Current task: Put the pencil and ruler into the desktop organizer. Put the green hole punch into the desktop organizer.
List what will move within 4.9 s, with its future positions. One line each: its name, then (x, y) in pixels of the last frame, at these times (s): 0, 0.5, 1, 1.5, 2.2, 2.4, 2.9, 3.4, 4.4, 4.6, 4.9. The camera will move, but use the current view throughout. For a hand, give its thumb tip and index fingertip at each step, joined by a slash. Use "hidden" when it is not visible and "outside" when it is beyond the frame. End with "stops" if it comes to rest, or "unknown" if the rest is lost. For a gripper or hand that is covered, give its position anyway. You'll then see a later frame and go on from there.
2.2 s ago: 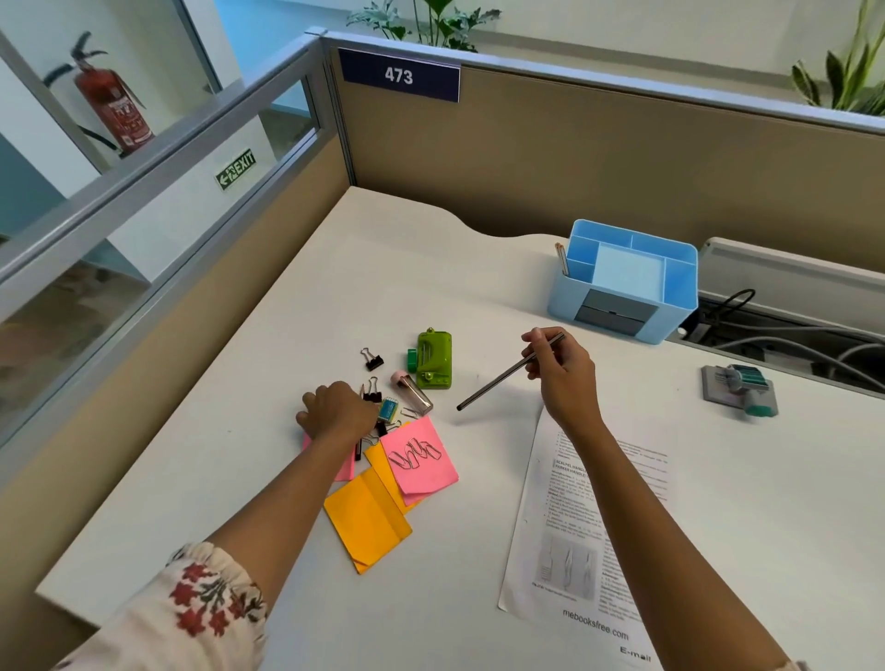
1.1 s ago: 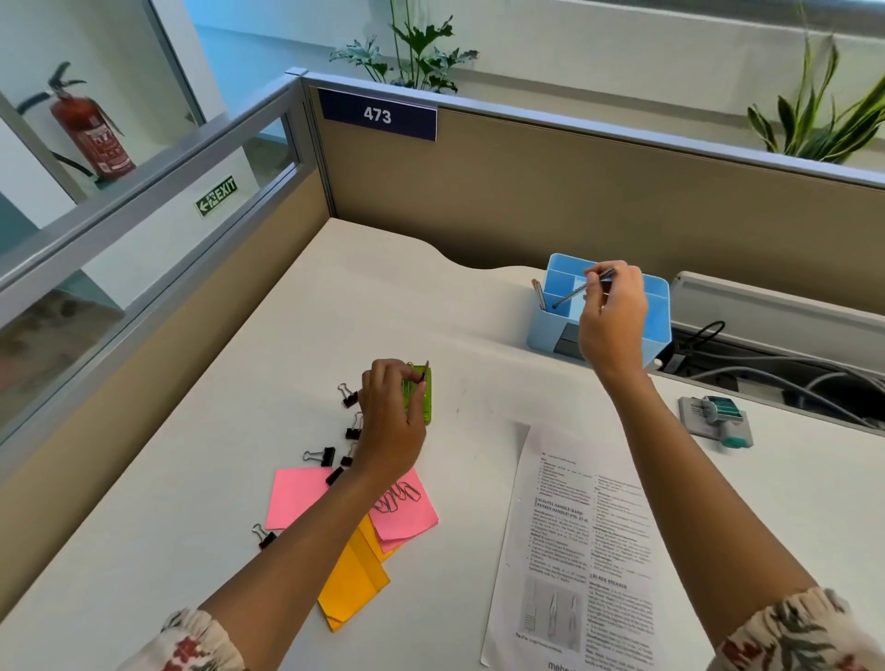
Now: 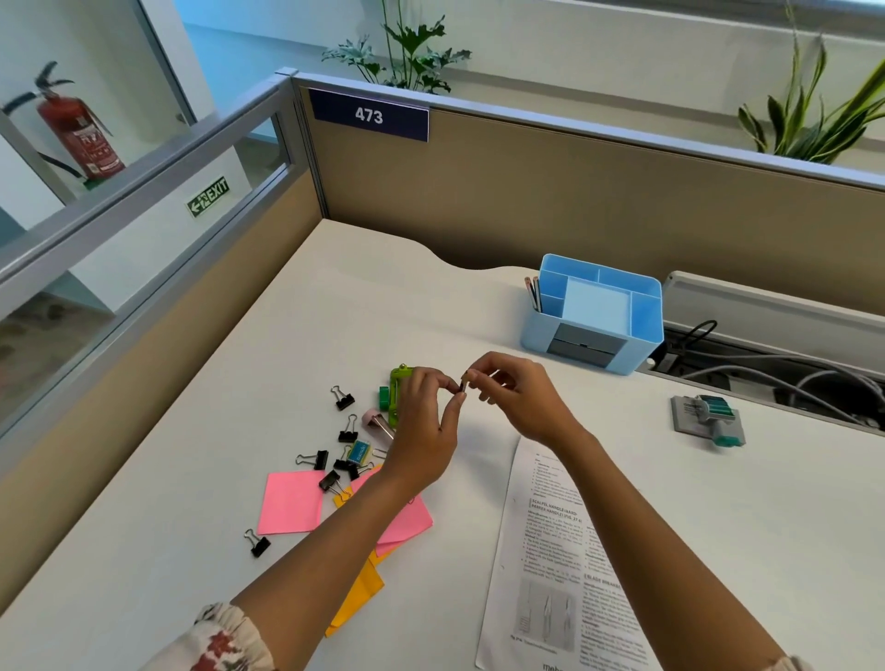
dark pencil: (460, 387) (508, 365) (561, 300) (537, 294) hidden hidden hidden hidden hidden hidden hidden
green hole punch: (398, 390) (398, 390) (398, 390) (398, 390) (404, 392) (408, 393) (472, 378) (631, 340) (664, 313) (652, 313) (643, 324)
left hand: (459, 392)/(456, 392) (477, 412)/(468, 394) (473, 472)/(469, 424) (474, 471)/(469, 419) (475, 472)/(462, 426) (474, 472)/(463, 428) (474, 475)/(470, 420) stops
right hand: (469, 372)/(466, 378) (522, 343)/(521, 341) (577, 285)/(576, 286) (547, 293)/(552, 291) (415, 385)/(415, 392) (419, 387)/(417, 395) (493, 383)/(485, 385) (647, 342)/(640, 332) (644, 318)/(684, 289) (626, 324)/(662, 293) (637, 323)/(654, 307)

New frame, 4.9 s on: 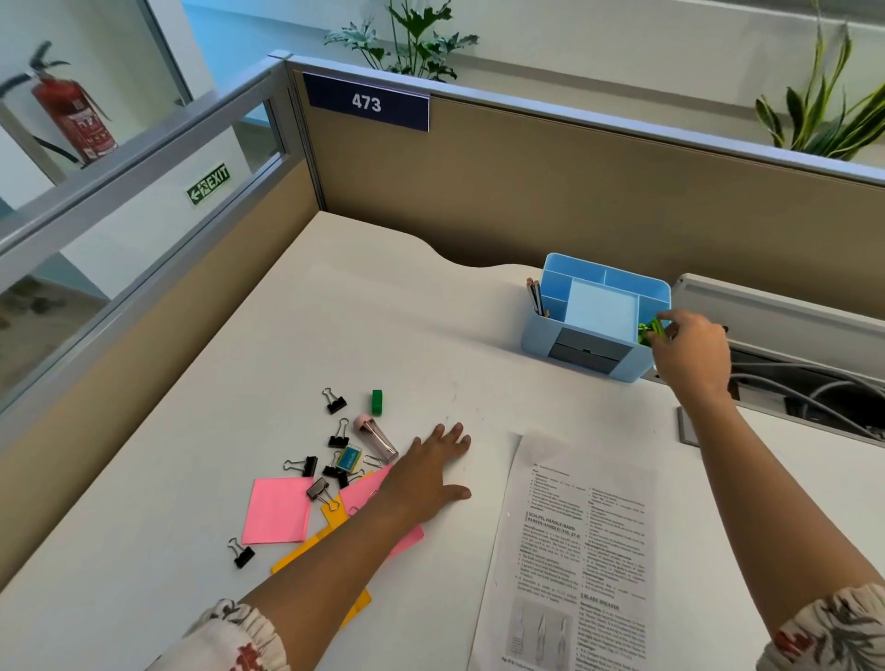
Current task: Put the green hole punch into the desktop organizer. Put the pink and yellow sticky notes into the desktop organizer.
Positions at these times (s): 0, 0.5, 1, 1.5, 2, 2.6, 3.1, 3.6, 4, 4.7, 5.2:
clear tube with pink cap: (376, 437) (376, 437) (376, 437) (376, 437) (368, 431) (407, 425) (459, 411) (589, 312) (572, 275) (562, 289) (556, 297)
pink sticky note pad: (278, 510) (278, 510) (278, 510) (278, 510) (278, 510) (281, 518) (281, 494) (425, 448) (458, 397) (468, 395) (483, 389)
left hand: (469, 485)/(468, 428) (469, 485)/(468, 428) (466, 502)/(461, 442) (385, 469)/(385, 440) (298, 485)/(280, 452) (297, 530)/(277, 470) (288, 479)/(278, 471) (418, 438)/(419, 433) (443, 393)/(445, 393) (452, 397)/(453, 395) (468, 399)/(468, 394)
right hand: (645, 330)/(663, 313) (645, 336)/(665, 324) (539, 417)/(540, 402) (458, 466)/(452, 453) (374, 453)/(357, 427) (417, 450)/(401, 442) (463, 434)/(468, 416) (580, 310)/(610, 292) (570, 273)/(573, 266) (557, 288)/(554, 279) (546, 328)/(545, 327)

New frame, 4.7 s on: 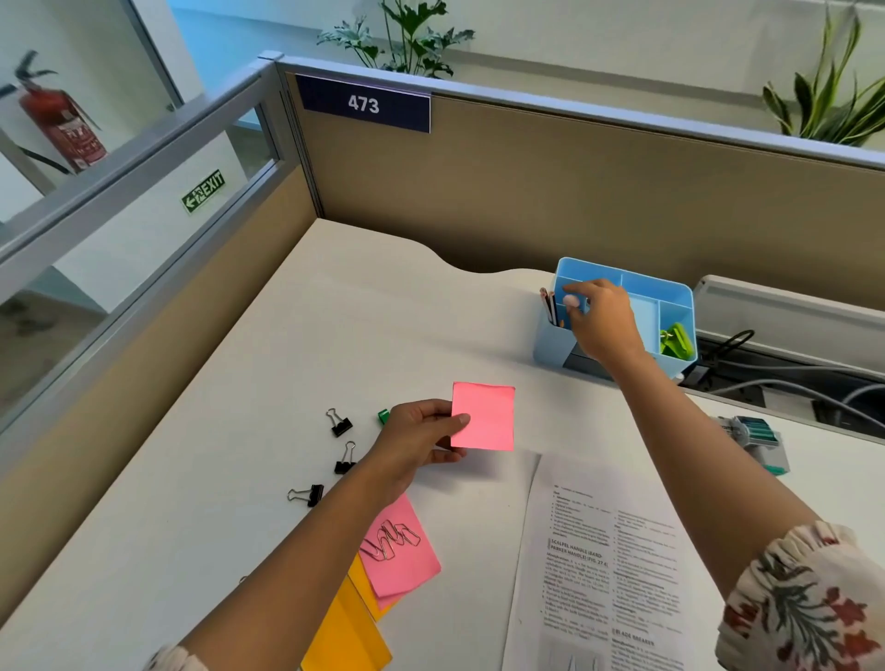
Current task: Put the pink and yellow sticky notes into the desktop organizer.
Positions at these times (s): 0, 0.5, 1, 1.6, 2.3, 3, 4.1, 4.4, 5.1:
pink sticky note pad: (483, 416) (499, 411) (542, 391) (677, 273) (647, 294) stops
pink sticky note pad: (400, 551) (400, 551) (400, 551) (400, 551) (400, 551) (400, 551) (395, 549) (404, 548) (455, 496)
yellow sticky note pad: (346, 636) (346, 636) (346, 636) (346, 636) (346, 636) (346, 636) (338, 670) (336, 667) (381, 576)
left hand: (465, 420)/(467, 416) (484, 422)/(483, 415) (516, 462)/(506, 419) (496, 507)/(490, 420) (497, 506)/(491, 420) (480, 498)/(481, 444) (352, 660)/(318, 528) (354, 648)/(321, 572) (376, 543)/(374, 525)
right hand: (573, 295)/(568, 286) (565, 342)/(563, 340) (575, 384)/(579, 369) (715, 264)/(699, 258) (703, 287)/(675, 281) (572, 359)/(560, 352) (383, 572)/(429, 507) (398, 567)/(432, 529) (490, 480)/(482, 474)

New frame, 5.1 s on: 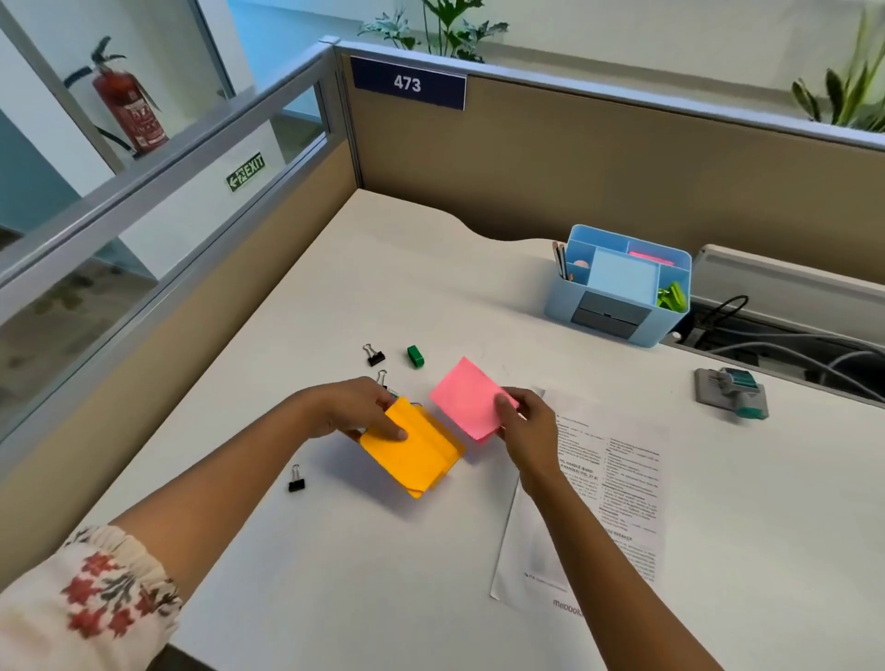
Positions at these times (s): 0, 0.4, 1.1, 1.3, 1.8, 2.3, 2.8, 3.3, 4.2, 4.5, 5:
pink sticky note pad: (472, 398) (555, 371) (707, 219) (676, 220) (650, 229) stops
yellow sticky note pad: (411, 447) (456, 388) (505, 352) (506, 360) (508, 363) (508, 364) (566, 312) (679, 237) (658, 247) (654, 242) (656, 255)
left hand: (405, 434)/(403, 425) (448, 377)/(450, 374) (492, 352)/(495, 344) (490, 355)/(493, 348) (494, 352)/(494, 350) (492, 358)/(494, 350) (495, 361)/(499, 353) stops
right hand: (501, 397)/(495, 393) (559, 387)/(580, 377) (736, 224)/(729, 216) (700, 219)/(686, 218) (686, 246)/(662, 223) (578, 295)/(580, 283) (595, 298)/(591, 288) (697, 227)/(694, 224) (666, 236)/(669, 237) (663, 231)/(666, 236) (688, 262)/(671, 249)

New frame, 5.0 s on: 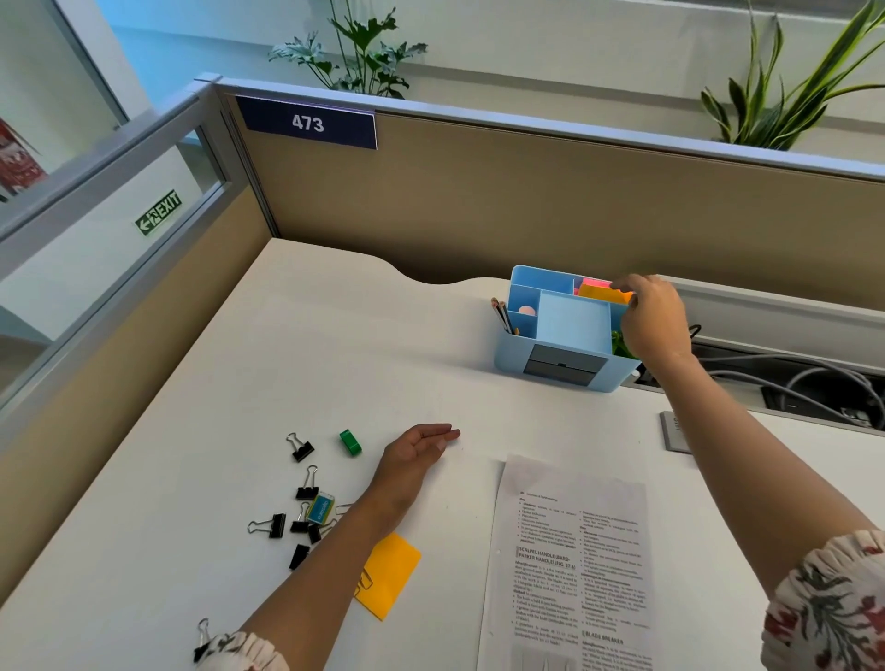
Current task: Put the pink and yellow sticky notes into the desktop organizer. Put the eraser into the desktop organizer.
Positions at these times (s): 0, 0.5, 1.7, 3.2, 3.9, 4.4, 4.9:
yellow sticky note pad: (387, 574) (387, 574) (373, 557) (634, 273) (608, 300) stops
eraser in blue and yellow sleeve: (321, 510) (321, 510) (316, 513) (386, 461) (406, 455) (423, 460) (436, 471)
left hand: (442, 441)/(452, 426) (454, 465)/(460, 452) (333, 530)/(331, 494) (395, 467)/(374, 443) (410, 459)/(396, 437) (425, 463)/(412, 444) (420, 467)/(408, 445)
right hand: (638, 302)/(619, 288) (590, 325)/(575, 314) (380, 586)/(405, 517) (666, 272)/(651, 271) (640, 281)/(627, 271) (517, 368)/(513, 361) (445, 463)/(434, 457)

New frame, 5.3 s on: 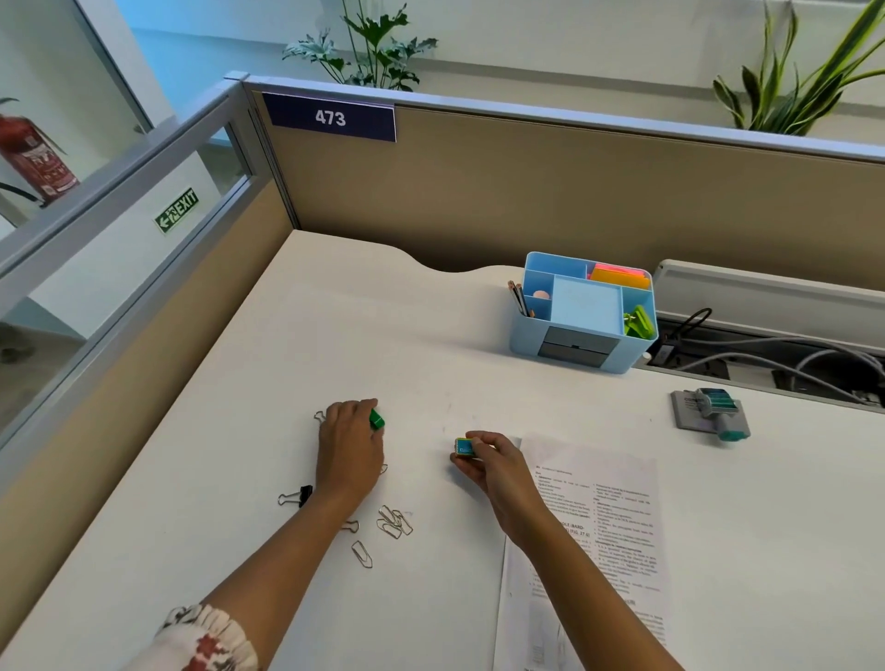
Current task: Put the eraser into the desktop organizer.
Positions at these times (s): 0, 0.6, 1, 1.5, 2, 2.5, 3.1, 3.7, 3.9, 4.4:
eraser in blue and yellow sleeve: (466, 447) (481, 439) (491, 434) hidden hidden hidden hidden hidden hidden hidden
small green sharpener: (375, 418) (473, 451) (504, 450) (600, 312) (568, 259) hidden hidden hidden hidden hidden
left hand: (376, 429)/(372, 404) (478, 465)/(476, 435) (466, 434)/(456, 406) (475, 460)/(448, 390) stops
right hand: (474, 442)/(464, 438) (486, 432)/(464, 436) (505, 428)/(487, 427) (580, 299)/(574, 298) (548, 257)/(566, 253) (579, 255)/(580, 252) (571, 367)/(570, 358) (562, 356)/(566, 347) (560, 363)/(558, 359) (561, 380)/(556, 377)

